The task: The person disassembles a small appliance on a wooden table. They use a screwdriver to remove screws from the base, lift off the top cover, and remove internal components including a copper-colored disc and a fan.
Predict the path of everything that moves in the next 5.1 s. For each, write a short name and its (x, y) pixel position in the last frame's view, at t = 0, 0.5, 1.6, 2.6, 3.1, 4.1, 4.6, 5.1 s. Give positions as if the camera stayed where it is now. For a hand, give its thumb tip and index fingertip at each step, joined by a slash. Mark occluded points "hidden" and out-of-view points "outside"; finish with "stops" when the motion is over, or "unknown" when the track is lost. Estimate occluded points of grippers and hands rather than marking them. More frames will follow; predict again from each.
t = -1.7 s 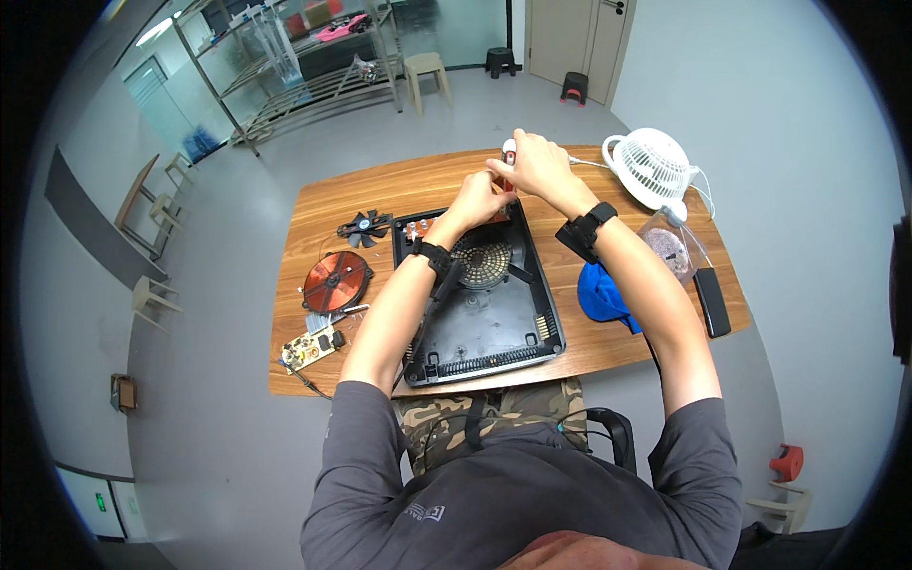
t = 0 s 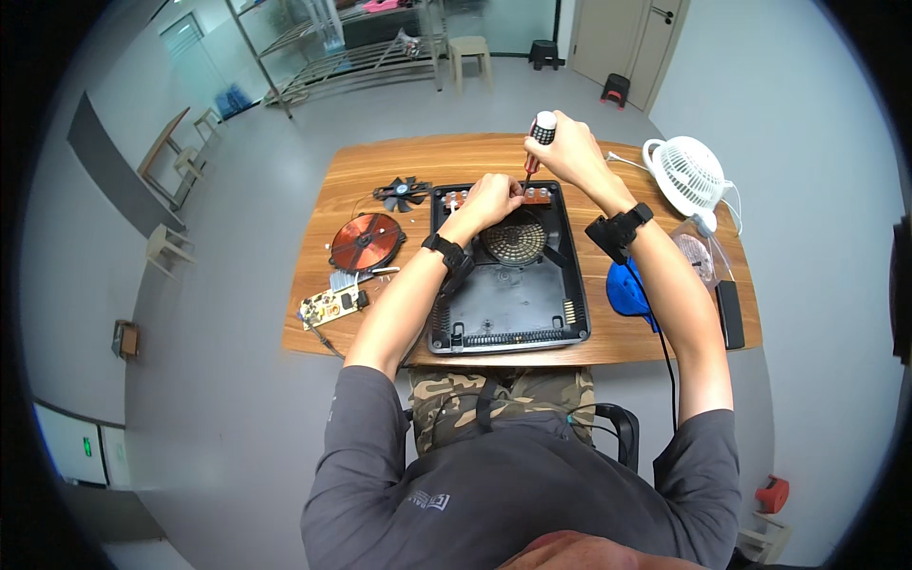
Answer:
screwdriver with red, black and white handle: (536, 151) (501, 154) (579, 144) (554, 153) (554, 152) (546, 160) stops
left hand: (518, 199)/(513, 196) (416, 226)/(414, 224) (495, 188)/(494, 174) (520, 203)/(522, 195) (520, 203)/(520, 195) (517, 203)/(518, 194) (520, 202)/(520, 193) (546, 161)/(538, 158)
right hand: (531, 138)/(545, 133) (494, 141)/(512, 136) (571, 127)/(591, 126) (546, 136)/(562, 136) (546, 136)/(561, 134) (533, 136)/(545, 133) (537, 137)/(536, 133) (529, 132)/(546, 127)

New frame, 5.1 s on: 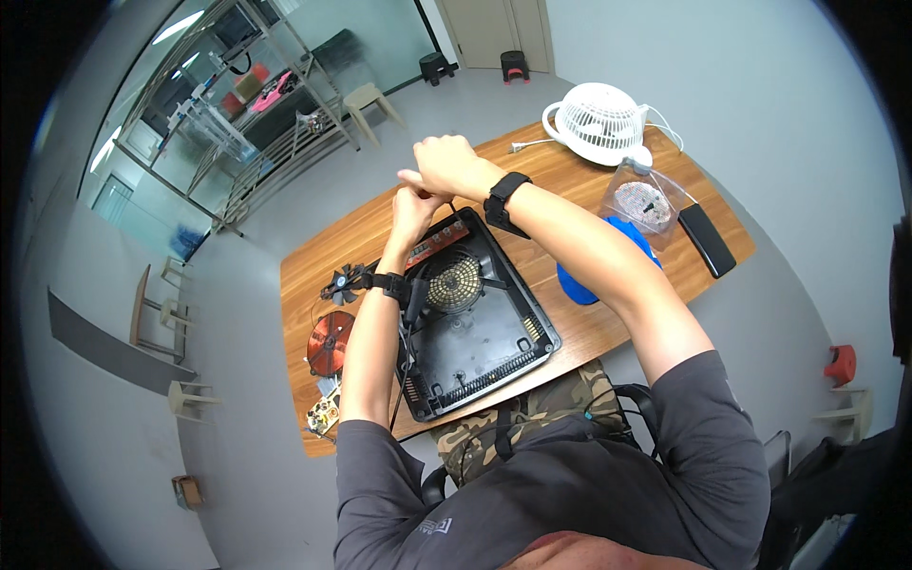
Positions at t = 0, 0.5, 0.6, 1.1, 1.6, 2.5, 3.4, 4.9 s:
left hand: (448, 193)/(442, 193) (447, 195)/(445, 192) (446, 196)/(444, 193) (446, 198)/(438, 195) (452, 198)/(444, 194) (449, 196)/(438, 193) (449, 192)/(434, 185) (449, 214)/(441, 202)

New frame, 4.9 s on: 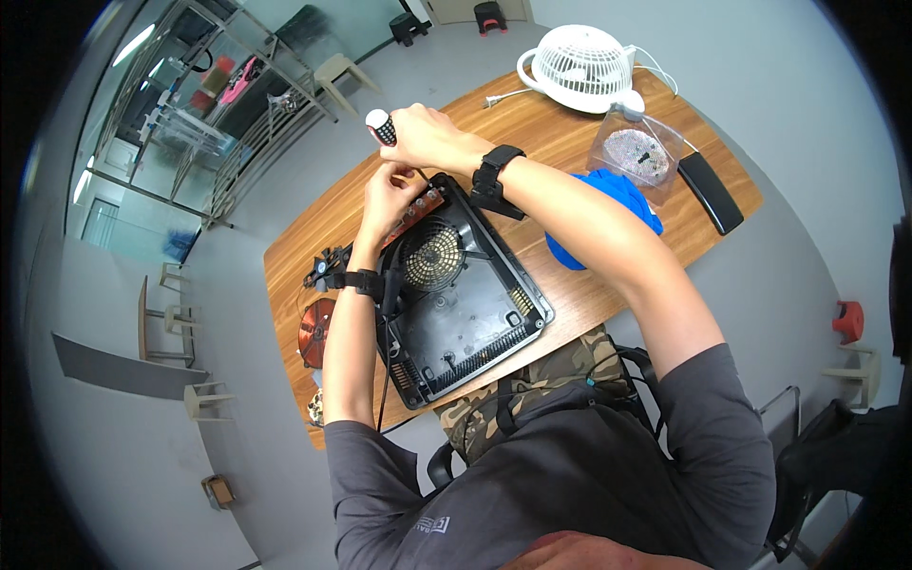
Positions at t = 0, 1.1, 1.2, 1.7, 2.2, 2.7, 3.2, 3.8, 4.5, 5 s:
screwdriver with red, black and white handle: (400, 150) (480, 157) (498, 170) (504, 201) (507, 201) (503, 202) hidden hidden hidden hidden
long orange control circuit board with white cable: (413, 214) (413, 214) (413, 214) (413, 214) (413, 214) (409, 213) (408, 214) (376, 203) (364, 207) (374, 208)
left hand: (422, 182)/(413, 170) (340, 294)/(337, 291) (354, 297)/(348, 294) (370, 305)/(362, 301) (351, 290)/(346, 288) (378, 255)/(363, 236) (374, 249)/(367, 239) (338, 239)/(333, 229) (332, 239)/(328, 230) (343, 238)/(338, 227)
right hand: (387, 152)/(403, 141) (467, 142)/(488, 138) (485, 154)/(504, 143) (499, 189)/(514, 180) (499, 192)/(517, 179) (439, 196)/(435, 173) (442, 201)/(440, 187) (409, 189)/(407, 173) (387, 186)/(385, 180) (400, 195)/(397, 185)

